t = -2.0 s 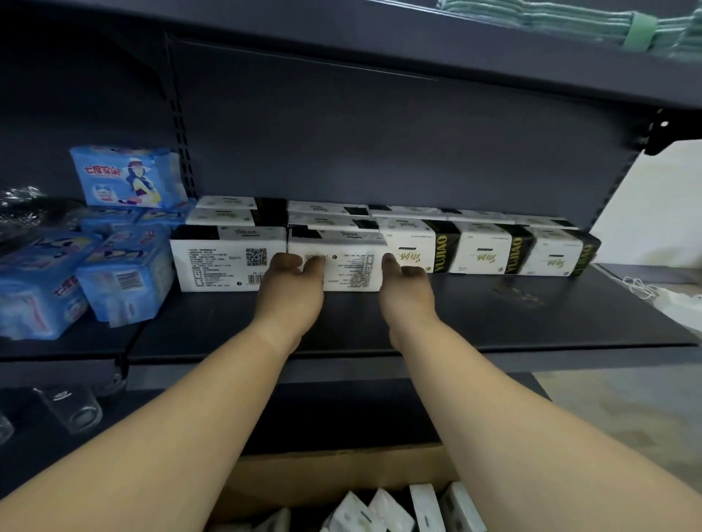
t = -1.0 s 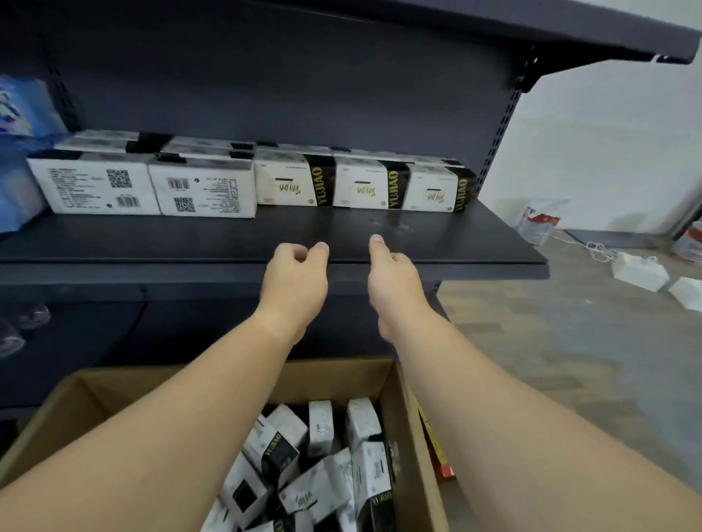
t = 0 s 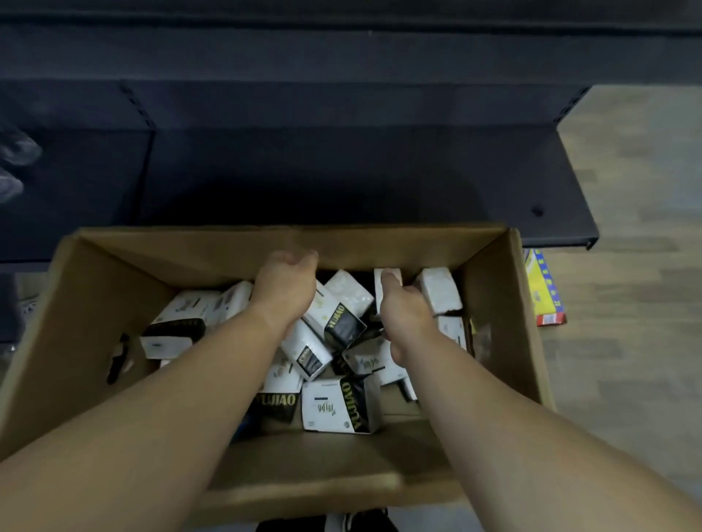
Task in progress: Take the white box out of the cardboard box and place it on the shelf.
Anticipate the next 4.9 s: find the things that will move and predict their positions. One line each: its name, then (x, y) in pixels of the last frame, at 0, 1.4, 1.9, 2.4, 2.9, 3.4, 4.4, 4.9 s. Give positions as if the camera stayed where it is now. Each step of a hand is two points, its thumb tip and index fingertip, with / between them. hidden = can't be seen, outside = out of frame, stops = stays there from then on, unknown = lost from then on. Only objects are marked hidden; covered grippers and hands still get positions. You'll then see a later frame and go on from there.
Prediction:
white and black tissue pack: (332, 316) (349, 302) (388, 258) (466, 118) outside outside outside outside
left hand: (313, 247)/(304, 257) (326, 259)/(321, 275) (355, 203)/(361, 230) outside unknown
right hand: (391, 272)/(389, 291) (383, 299)/(396, 302) (457, 240)/(449, 243) outside/(594, 54) unknown

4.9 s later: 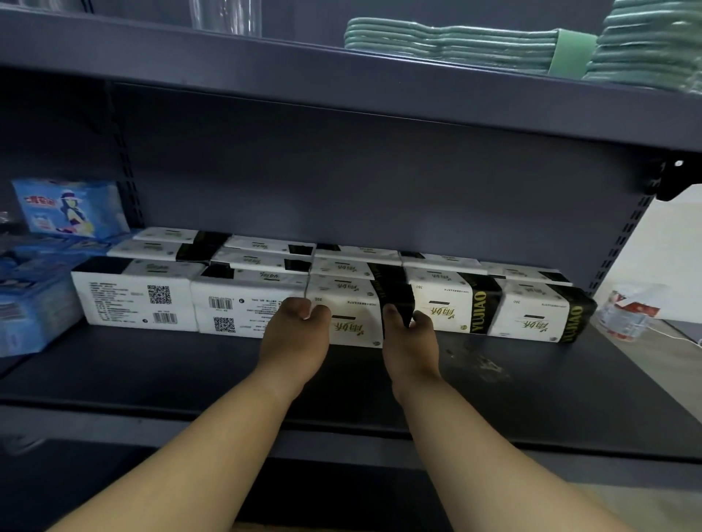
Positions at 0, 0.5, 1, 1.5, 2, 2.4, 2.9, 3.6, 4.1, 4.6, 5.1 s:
left hand: (320, 307)/(318, 321) (303, 330)/(302, 326) (282, 375)/(278, 363) (266, 520)/(258, 507) outside outside outside outside outside outside outside/(305, 502)
right hand: (394, 303)/(399, 308) (369, 322)/(369, 326) (339, 370)/(336, 374) (329, 501)/(320, 530) outside outside outside outside outside outside (420, 531)/outside

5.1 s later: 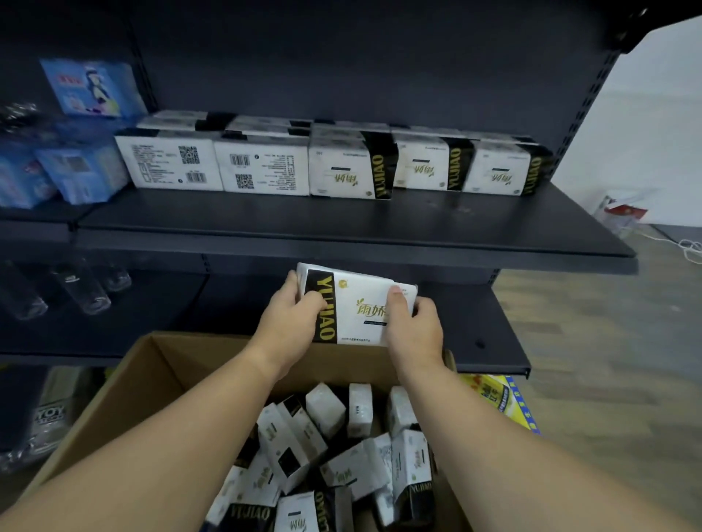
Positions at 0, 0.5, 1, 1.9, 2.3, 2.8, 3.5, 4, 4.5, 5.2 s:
white and black tissue pack: (356, 306) (386, 264) (464, 208) (443, 186) (438, 180) (436, 175) (439, 181) stops
left hand: (322, 297)/(320, 278) (344, 249)/(341, 231) (425, 204)/(436, 186) (412, 181)/(405, 173) (406, 174)/(394, 174) (405, 177)/(406, 180) (394, 183)/(394, 190) (259, 223)/(268, 233) (181, 306)/(185, 312) (257, 379)/(256, 395)
right hand: (398, 287)/(397, 302) (435, 242)/(433, 257) (512, 183)/(510, 193) (481, 193)/(482, 186) (475, 187)/(476, 182) (471, 186)/(472, 179) (463, 191)/(469, 190) (298, 214)/(306, 211) (222, 298)/(220, 305) (299, 394)/(306, 409)

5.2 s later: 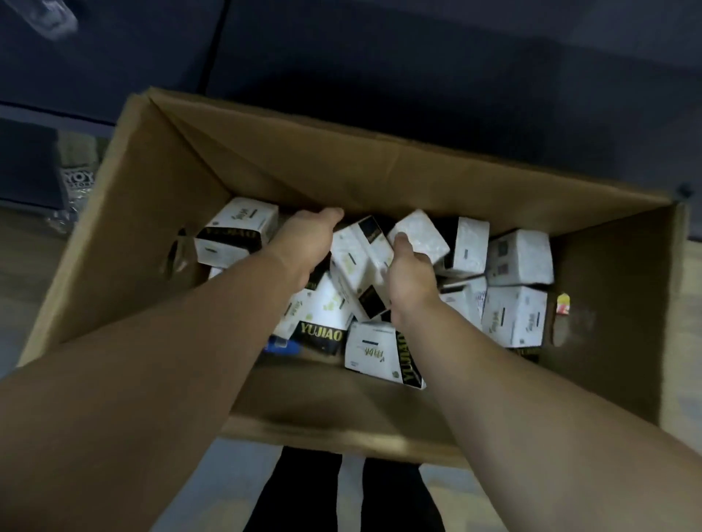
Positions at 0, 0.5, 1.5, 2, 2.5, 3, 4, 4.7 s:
white and black tissue pack: (358, 272) (359, 277) (454, 228) outside hidden hidden outside outside
left hand: (338, 203)/(332, 222) (361, 230)/(349, 240) (432, 158)/(425, 171) unknown
right hand: (401, 234)/(400, 249) (385, 284)/(373, 297) (565, 221)/(553, 215) unknown

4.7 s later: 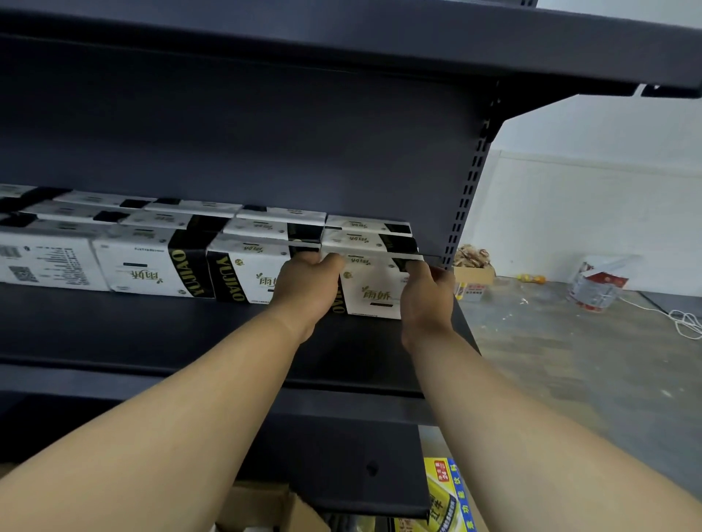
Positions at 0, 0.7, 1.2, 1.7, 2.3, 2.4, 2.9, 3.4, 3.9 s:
left hand: (339, 255)/(336, 270) (322, 255)/(315, 265) (80, 304)/(105, 310) outside outside outside outside outside outside
right hand: (412, 262)/(422, 259) (406, 271)/(423, 270) (192, 291)/(248, 288) outside outside outside outside outside outside

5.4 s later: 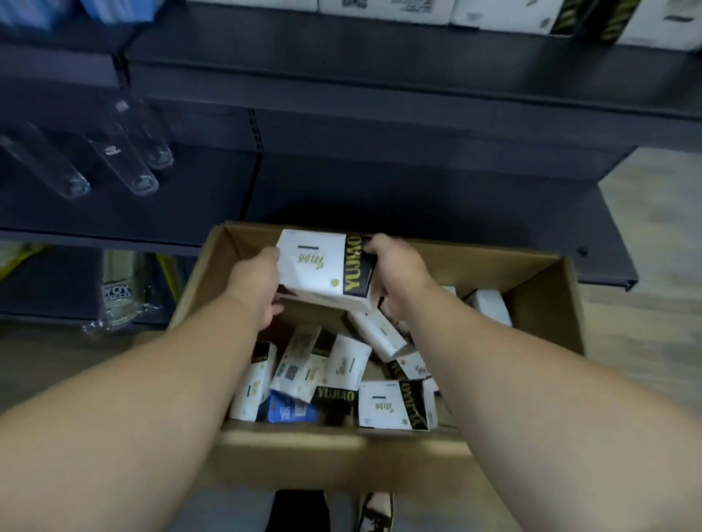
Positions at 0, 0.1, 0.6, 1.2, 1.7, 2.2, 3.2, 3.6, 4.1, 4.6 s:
white and black tissue pack: (326, 268) (337, 257) (403, 167) (335, 43) outside outside outside stops
left hand: (278, 250)/(285, 259) (286, 240)/(291, 247) (328, 168)/(353, 164) outside outside outside outside outside outside (573, 125)/(542, 137)
right hand: (363, 247)/(366, 251) (381, 234)/(381, 239) (510, 137)/(487, 149) (418, 4)/outside outside outside outside outside outside/(546, 23) (664, 137)/(611, 165)

